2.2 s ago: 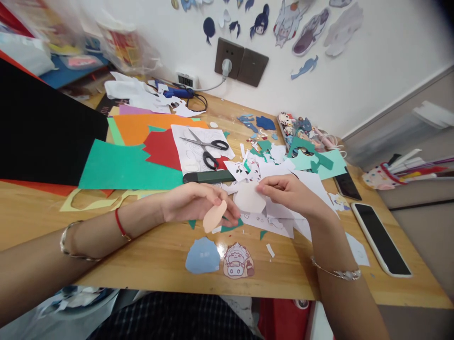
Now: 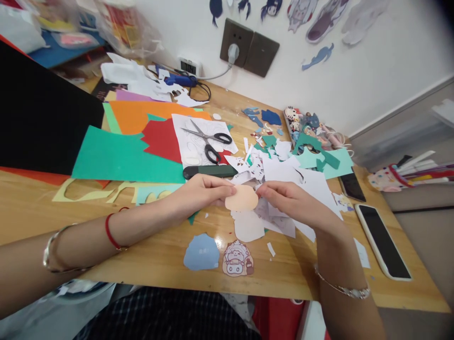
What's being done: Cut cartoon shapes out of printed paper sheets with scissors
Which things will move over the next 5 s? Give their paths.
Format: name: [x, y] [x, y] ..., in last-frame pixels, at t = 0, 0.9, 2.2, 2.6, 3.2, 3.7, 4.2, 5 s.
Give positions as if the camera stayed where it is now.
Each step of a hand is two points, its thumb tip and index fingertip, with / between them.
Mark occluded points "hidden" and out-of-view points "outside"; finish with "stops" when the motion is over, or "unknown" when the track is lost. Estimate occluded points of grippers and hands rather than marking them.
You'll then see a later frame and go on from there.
large peach face-shaped paper cutout: [241, 198] [246, 227] [244, 227] stops
white head-shaped paper cutout: [248, 226] [245, 240] stops
left hand: [239, 190]/[243, 193] [237, 222]/[251, 215] [235, 239]/[249, 216] [236, 238]/[249, 213] [236, 241]/[247, 222] stops
right hand: [256, 193]/[258, 205] [255, 221]/[272, 232] [252, 222]/[270, 228] [250, 224]/[265, 230] [251, 226]/[262, 229] [262, 219]/[256, 222] [266, 208]/[250, 208] [259, 224]/[252, 226]

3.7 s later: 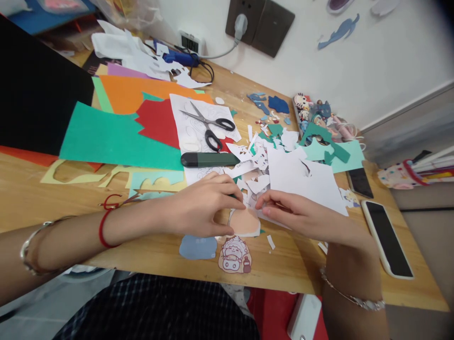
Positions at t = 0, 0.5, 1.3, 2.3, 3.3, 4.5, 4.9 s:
small peach oval paper piece: hidden hidden [255, 217] [253, 218] [267, 219] [253, 223] [253, 223]
right hand: [265, 210]/[257, 214] [269, 200]/[252, 199] [260, 216]/[253, 218] [264, 225]/[257, 226] [268, 215]/[264, 217] [253, 218]/[260, 222] [258, 218]/[260, 222]

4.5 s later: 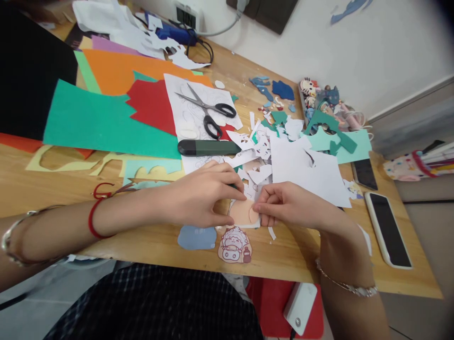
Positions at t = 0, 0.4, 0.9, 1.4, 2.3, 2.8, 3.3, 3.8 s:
large peach face-shaped paper cutout: [243, 212] [244, 212] [243, 212] [243, 212] [243, 213] [243, 213] [246, 214] [251, 218]
white head-shaped paper cutout: [246, 226] [246, 225] [246, 225] [246, 225] [245, 226] [246, 226] [248, 229] [251, 234]
left hand: [234, 222]/[245, 206] [235, 222]/[245, 206] [234, 220]/[246, 206] [233, 221]/[247, 205] [233, 221]/[248, 205] [233, 222]/[249, 205] [233, 224]/[235, 210] [235, 208]/[234, 210]
right hand: [255, 208]/[261, 213] [260, 208]/[261, 213] [264, 211]/[260, 216] [263, 215]/[251, 213] [264, 219]/[251, 208] [263, 222]/[252, 209] [267, 211]/[259, 201] [274, 209]/[263, 207]

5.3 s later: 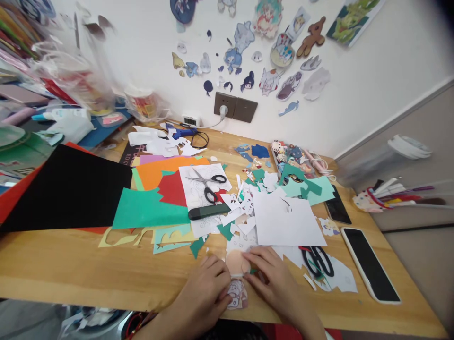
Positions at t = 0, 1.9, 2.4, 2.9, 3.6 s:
blue hot glue gun: [181, 132] [180, 116] [164, 67] [187, 84] [260, 140]
left hand: [227, 293]/[225, 296] [185, 118]/[185, 109] [163, 68]/[187, 72] unknown

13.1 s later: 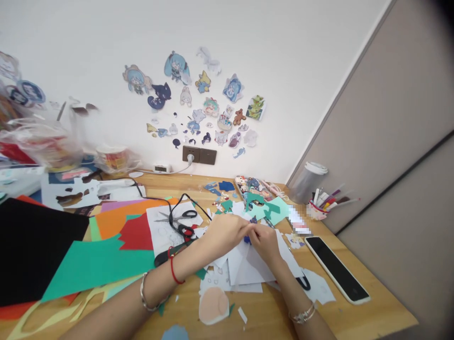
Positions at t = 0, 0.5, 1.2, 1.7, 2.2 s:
white head-shaped paper cutout: [213, 321] [213, 321] [200, 301] [199, 310] [197, 301]
blue hot glue gun: [249, 230] [232, 233] stops
left hand: [251, 225]/[242, 236] outside/[200, 300] outside/[191, 323] [177, 339]/[173, 334] [194, 324]/[191, 312]
right hand: [246, 225]/[250, 236] [223, 267]/[227, 264] [211, 321]/[201, 291] [214, 320]/[203, 291] [211, 313]/[203, 280]

